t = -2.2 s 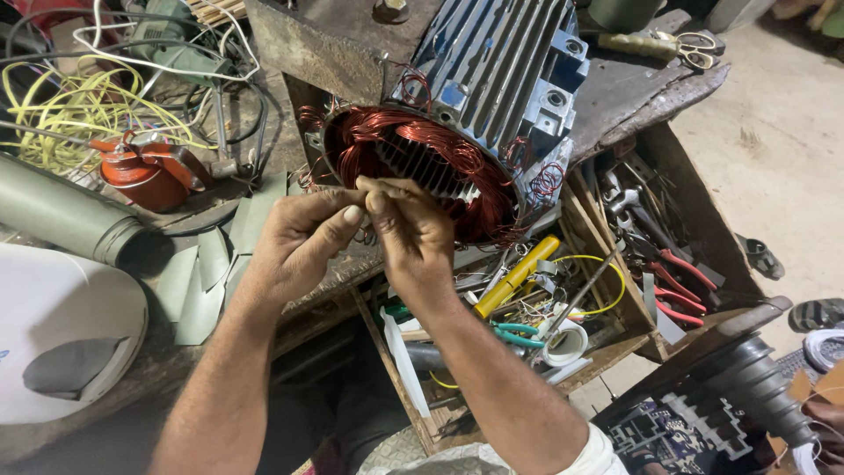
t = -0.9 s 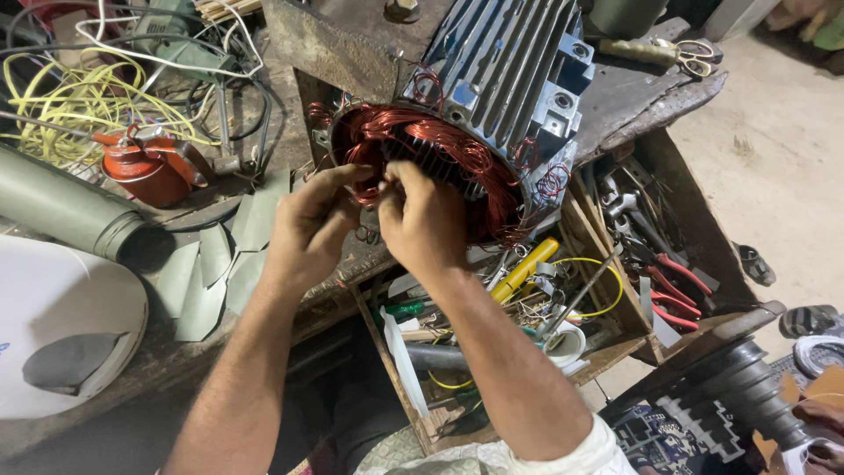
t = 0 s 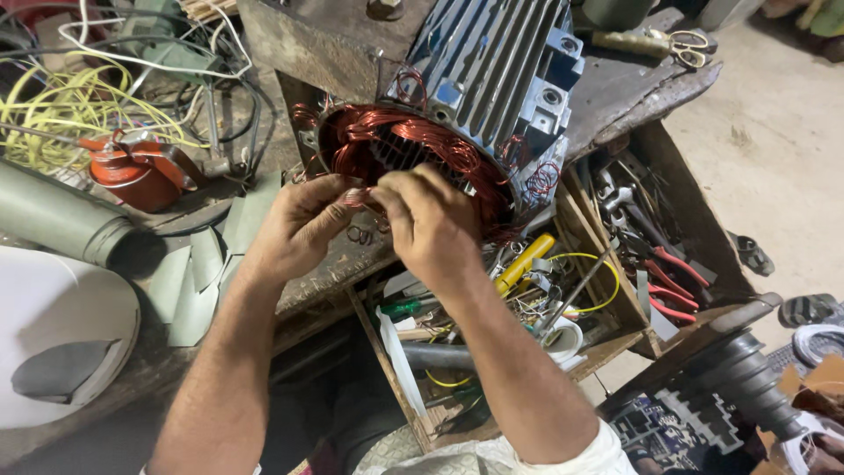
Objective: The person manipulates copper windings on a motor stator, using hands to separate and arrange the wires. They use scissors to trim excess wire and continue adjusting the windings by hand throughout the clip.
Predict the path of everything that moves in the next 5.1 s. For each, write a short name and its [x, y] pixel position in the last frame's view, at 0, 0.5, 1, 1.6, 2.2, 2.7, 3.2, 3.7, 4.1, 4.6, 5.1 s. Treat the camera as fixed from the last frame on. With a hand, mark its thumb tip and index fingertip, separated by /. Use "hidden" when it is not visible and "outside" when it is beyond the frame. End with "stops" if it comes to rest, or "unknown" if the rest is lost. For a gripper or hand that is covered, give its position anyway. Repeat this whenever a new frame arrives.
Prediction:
curled copper lead wire: [356, 198] [359, 198] [355, 191] [345, 175] [375, 200] stops
curled copper lead wire: hidden hidden hidden hidden [386, 234] [379, 223] [392, 263] [393, 242] [379, 245] [381, 226] [384, 231]
left hand: [357, 201]/[369, 200] [351, 202]/[366, 187] [350, 192]/[366, 184] [350, 182]/[359, 163] [372, 242]/[380, 213] [358, 223]/[372, 233] [367, 258]/[387, 213] [371, 250]/[382, 223] [370, 253]/[380, 225] [362, 222]/[376, 238] [371, 236]/[388, 237]
right hand: [379, 191]/[380, 186] [371, 229]/[374, 214] [380, 175]/[374, 177] [381, 197]/[388, 185] [391, 256]/[397, 255] [405, 222]/[404, 212] [399, 298]/[407, 298] [428, 293]/[420, 278] [377, 300]/[385, 258] [410, 219]/[412, 214] [398, 225]/[400, 219]

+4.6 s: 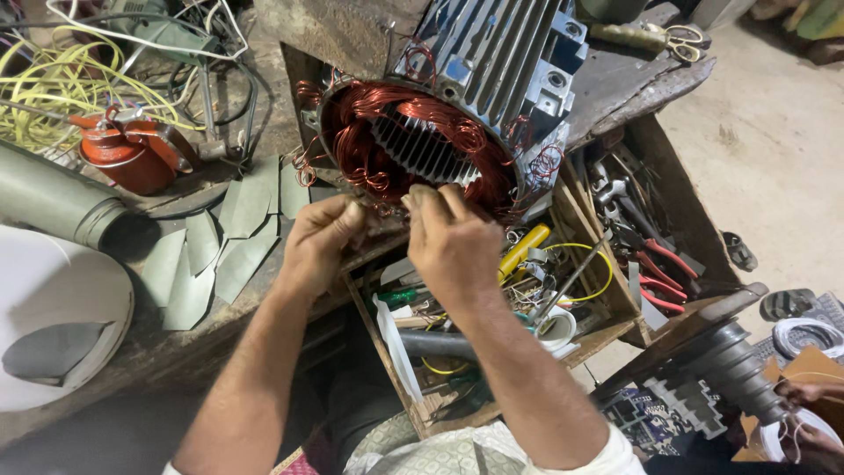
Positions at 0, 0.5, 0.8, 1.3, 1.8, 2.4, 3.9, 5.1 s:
grey-green insulation paper piece: [247, 205] [247, 205] [247, 205] [247, 205] [247, 205] [247, 205] [247, 205] [275, 186]
curled copper lead wire: [382, 207] [385, 212] [375, 207] [396, 202] [395, 211] [355, 191] [367, 179] [367, 179]
left hand: [363, 203]/[376, 220] [372, 218]/[389, 219] [353, 207]/[382, 211] [385, 237]/[395, 202] [384, 216]/[387, 209] [341, 196]/[335, 189] [252, 220]/[208, 186] [262, 168]/[250, 165]
right hand: [411, 200]/[414, 195] [400, 205]/[402, 199] [400, 209]/[391, 195] [389, 214]/[392, 234] [407, 217]/[411, 208] [379, 185]/[371, 140] [395, 283]/[397, 247] [504, 24]/outside

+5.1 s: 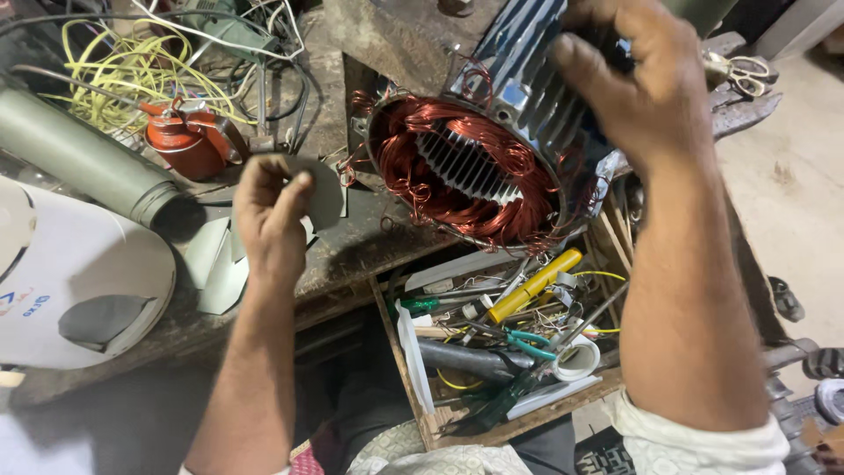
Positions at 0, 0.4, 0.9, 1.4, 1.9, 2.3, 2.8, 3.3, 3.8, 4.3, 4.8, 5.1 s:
grey-green insulation paper piece: [314, 189] [343, 198] [344, 188] [338, 164] [337, 231] [419, 235] [370, 209] [323, 209] [340, 196] [333, 165] [332, 204] [269, 164]
left hand: [304, 171]/[293, 167] [338, 191]/[329, 178] [333, 186]/[323, 179] [317, 147]/[309, 144] [323, 224]/[306, 210] [422, 231]/[423, 193] [381, 201]/[381, 190] [330, 214]/[295, 176] [352, 190]/[347, 202] [325, 163]/[327, 154] [337, 197]/[327, 191] [268, 169]/[254, 166]
right hand: [561, 58]/[570, 30] [519, 138]/[551, 58] [525, 131]/[560, 57] [526, 129]/[566, 65] [527, 129]/[565, 66] [534, 132]/[571, 65] [529, 130]/[569, 65] [529, 126]/[567, 66] [529, 127]/[563, 60] [528, 128]/[564, 59] [530, 128]/[564, 62] [528, 128]/[567, 65]

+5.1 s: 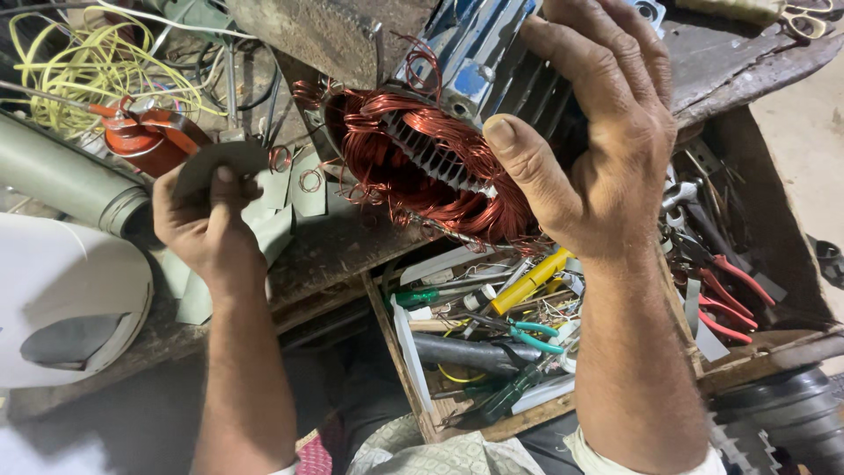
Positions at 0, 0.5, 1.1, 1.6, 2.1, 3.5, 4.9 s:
grey-green insulation paper piece: [222, 168] [284, 162] [308, 165] [263, 158] [273, 157] [325, 174] [313, 167]
left hand: [221, 173]/[206, 170] [291, 166]/[259, 129] [308, 171]/[280, 156] [261, 176]/[266, 161] [278, 173]/[265, 174] [340, 189]/[325, 190] [328, 179]/[325, 176]
right hand: [482, 126]/[536, 35] [478, 121]/[533, 33] [481, 124]/[530, 30] [480, 124]/[529, 25] [478, 123]/[530, 28] [493, 133]/[540, 42] [502, 138]/[546, 46]

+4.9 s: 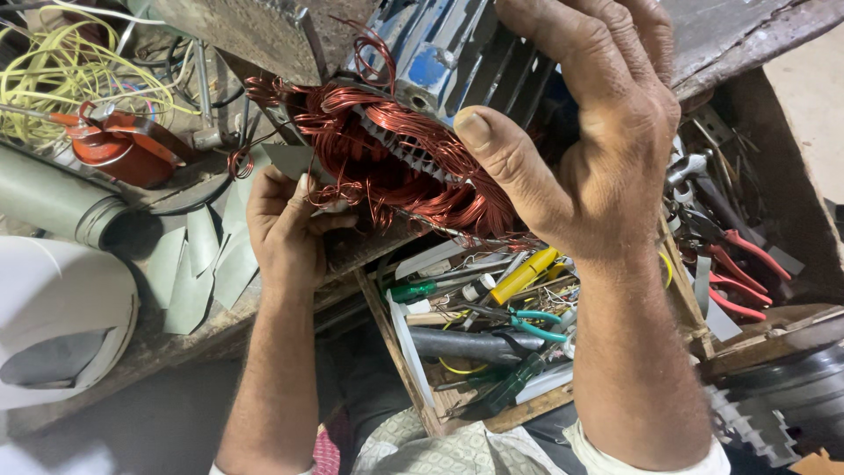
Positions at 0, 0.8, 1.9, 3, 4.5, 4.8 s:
grey-green insulation paper piece: [287, 165] [294, 173] [277, 164] [270, 159] [289, 154] [293, 158]
left hand: [304, 176]/[301, 173] [301, 185]/[299, 180] [283, 180]/[281, 155] [279, 171]/[283, 150] [306, 174]/[304, 161] [307, 173]/[303, 163]

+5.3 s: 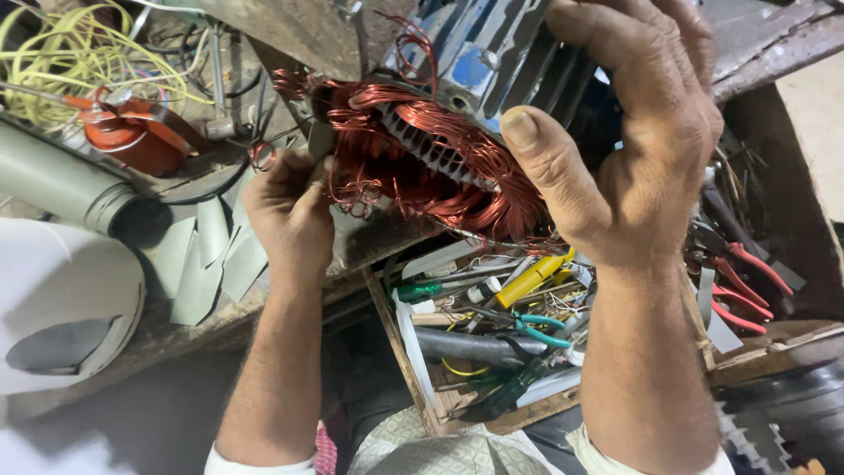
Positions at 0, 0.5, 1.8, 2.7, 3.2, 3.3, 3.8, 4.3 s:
left hand: [328, 163]/[320, 167] [325, 161]/[320, 162] [335, 183]/[329, 184] [317, 154]/[312, 148] [342, 173]/[322, 154] [349, 185]/[310, 156] [366, 194]/[346, 191] [340, 193]/[328, 173]

